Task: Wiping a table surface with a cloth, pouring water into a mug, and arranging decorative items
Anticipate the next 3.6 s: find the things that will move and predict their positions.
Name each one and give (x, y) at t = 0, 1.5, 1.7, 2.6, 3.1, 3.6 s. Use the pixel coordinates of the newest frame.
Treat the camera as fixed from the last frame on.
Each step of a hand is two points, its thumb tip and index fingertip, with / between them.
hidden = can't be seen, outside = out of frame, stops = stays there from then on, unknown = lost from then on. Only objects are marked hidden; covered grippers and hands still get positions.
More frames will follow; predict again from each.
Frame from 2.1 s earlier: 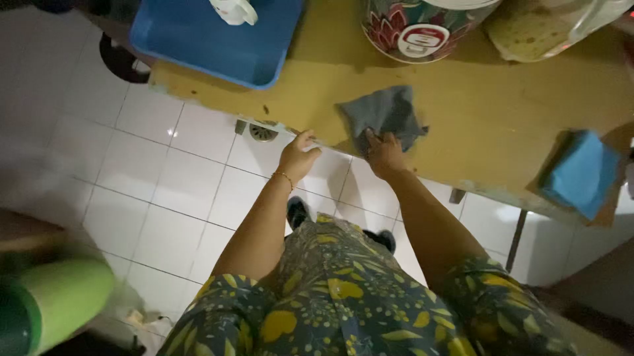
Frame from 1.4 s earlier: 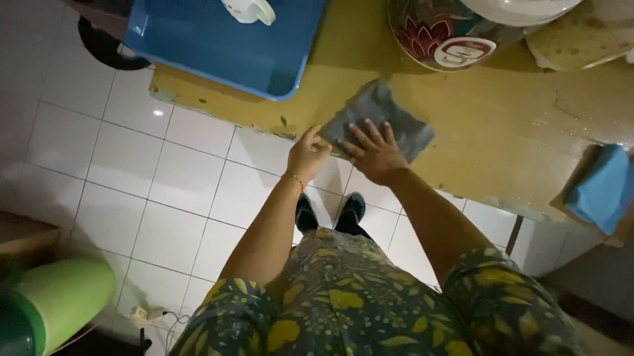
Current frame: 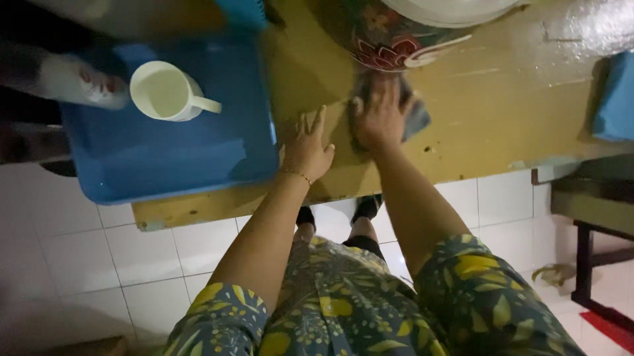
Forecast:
gray wiping cloth: (390, 111) (358, 136) (375, 126) (520, 59) outside outside
left hand: (332, 145)/(323, 106) (323, 129)/(319, 102) (324, 133)/(315, 106) (465, 103)/(461, 69) (472, 95)/(478, 57) (480, 73)/(488, 39)
right hand: (356, 100)/(376, 74) (311, 164)/(309, 141) (325, 144)/(324, 111) (432, 112)/(425, 80) (551, 32)/(584, 11) (511, 68)/(532, 27)

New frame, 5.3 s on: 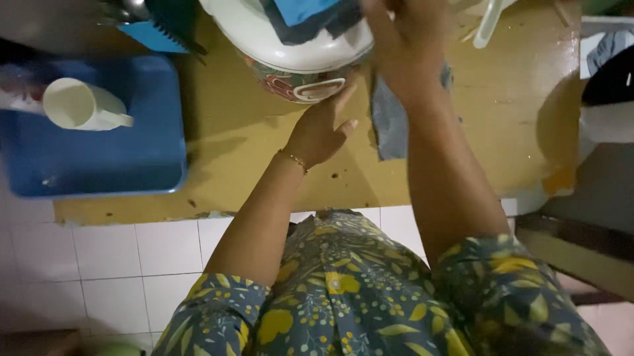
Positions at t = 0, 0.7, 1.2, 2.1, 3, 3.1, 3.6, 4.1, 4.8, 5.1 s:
gray wiping cloth: (394, 117) (441, 93) (449, 92) (466, 95) (546, 42) (488, 56) outside (511, 9) outside outside
left hand: (355, 123)/(356, 84) (406, 128)/(416, 93) (402, 124)/(410, 91) (403, 108)/(412, 76) (459, 103)/(457, 74) (462, 92)/(462, 64) (451, 92)/(455, 67) (452, 96)/(454, 68) (461, 93)/(462, 62) (453, 89)/(455, 68)

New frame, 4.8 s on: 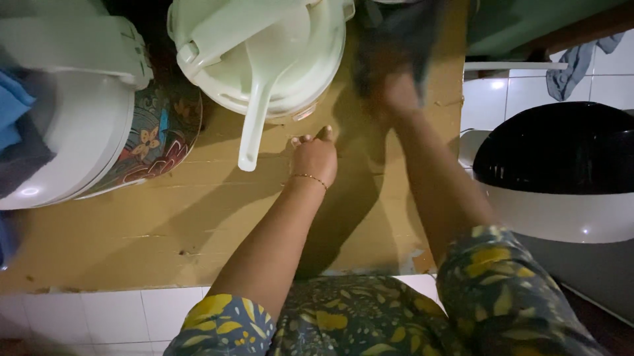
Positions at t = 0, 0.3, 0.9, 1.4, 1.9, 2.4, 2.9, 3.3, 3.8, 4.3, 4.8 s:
gray wiping cloth: (394, 49) (412, 31) (450, 12) (364, 112) (334, 152) (273, 181) (191, 203) (233, 199) (117, 200) (112, 243) (203, 225)
left hand: (317, 166)/(328, 127) (315, 158)/(325, 129) (314, 161)/(327, 131) (322, 157)/(323, 132) (308, 194)/(308, 170) (273, 212)/(281, 185) (201, 241)/(192, 202) (229, 234)/(231, 200) (122, 226)/(103, 200) (124, 277)/(100, 248) (197, 263)/(190, 232)
right hand: (382, 78)/(383, 69) (400, 46)/(399, 23) (427, 22)/(425, 3) (343, 147)/(346, 119) (324, 176)/(317, 156) (290, 214)/(283, 190) (217, 226)/(196, 205) (254, 227)/(244, 197) (141, 221)/(111, 199) (145, 272)/(115, 258) (221, 260)/(217, 234)

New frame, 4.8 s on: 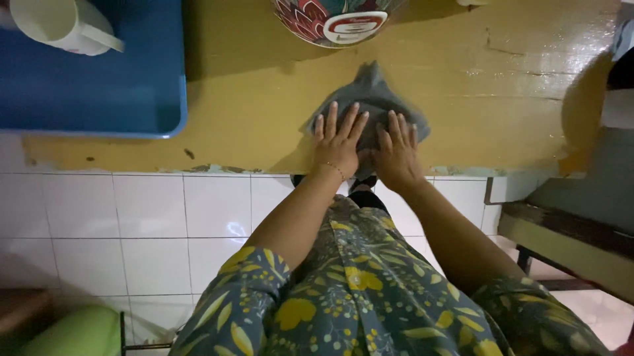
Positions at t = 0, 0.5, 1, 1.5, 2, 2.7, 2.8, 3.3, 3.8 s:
gray wiping cloth: (369, 111) (276, 105) (409, 80) (474, 87) (447, 16) (388, 63) (369, 71) (250, 100) (236, 111)
left hand: (358, 148)/(364, 113) (271, 147)/(257, 116) (382, 134)/(399, 91) (441, 117)/(464, 92) (406, 63)/(406, 18) (353, 94)/(352, 57) (338, 102)/(335, 67) (241, 140)/(234, 112) (251, 155)/(238, 122)
right hand: (370, 154)/(374, 125) (269, 146)/(256, 114) (392, 126)/(407, 92) (445, 123)/(466, 96) (408, 43)/(420, 5) (357, 70)/(363, 40) (339, 83)/(345, 51) (245, 131)/(229, 100) (251, 153)/(234, 122)

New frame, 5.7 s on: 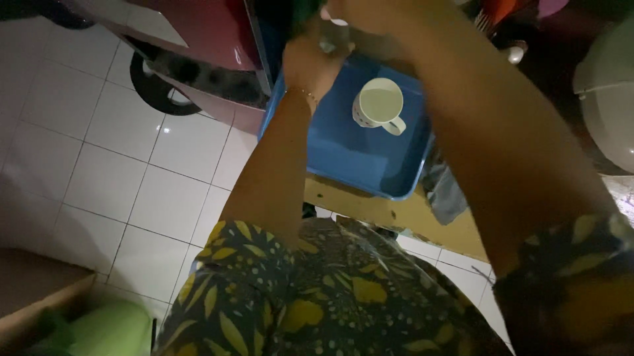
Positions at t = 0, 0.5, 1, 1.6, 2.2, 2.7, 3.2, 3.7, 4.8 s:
clear bottle with white cap: (332, 42) (328, 85) (332, 83) (336, 93) (338, 92) (334, 93) (340, 95) (341, 90) (341, 89)
left hand: (350, 43)/(332, 21) (347, 91)/(331, 65) (356, 91)/(342, 91) (353, 108)/(356, 79) (356, 104)/(352, 69) (353, 104)/(354, 82) (356, 108)/(352, 77) (357, 108)/(355, 72) (359, 105)/(355, 67)
right hand: (328, 20)/(335, 23) (320, 73)/(348, 51) (315, 50)/(343, 47) (344, 82)/(343, 61) (316, 48)/(349, 47) (322, 62)/(350, 52) (353, 71)/(353, 74) (329, 85)/(343, 45) (347, 66)/(368, 59)

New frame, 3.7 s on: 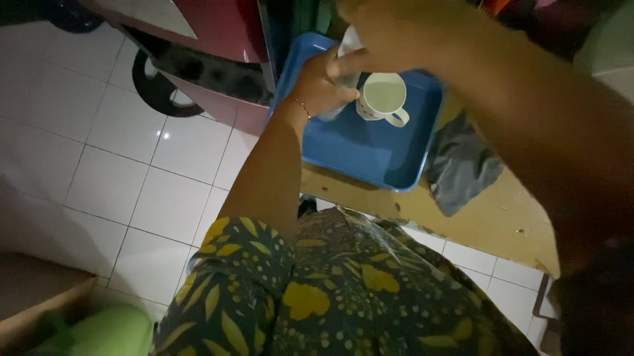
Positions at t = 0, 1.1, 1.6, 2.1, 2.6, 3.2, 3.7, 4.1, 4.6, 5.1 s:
left hand: (358, 96)/(356, 61) (360, 94)/(356, 56) (357, 92)/(351, 55) (356, 89)/(354, 55) (357, 90)/(354, 52) (356, 92)/(355, 63) (360, 79)/(338, 66) (362, 85)/(349, 49) (361, 92)/(354, 60) (358, 87)/(346, 56)
right hand: (332, 69)/(345, 30) (350, 50)/(370, 43) (366, 50)/(356, 42) (333, 44)/(376, 40) (359, 51)/(352, 36) (335, 63)/(350, 27) (320, 38)/(365, 66) (327, 42)/(355, 31) (368, 58)/(355, 41) (363, 68)/(369, 39)

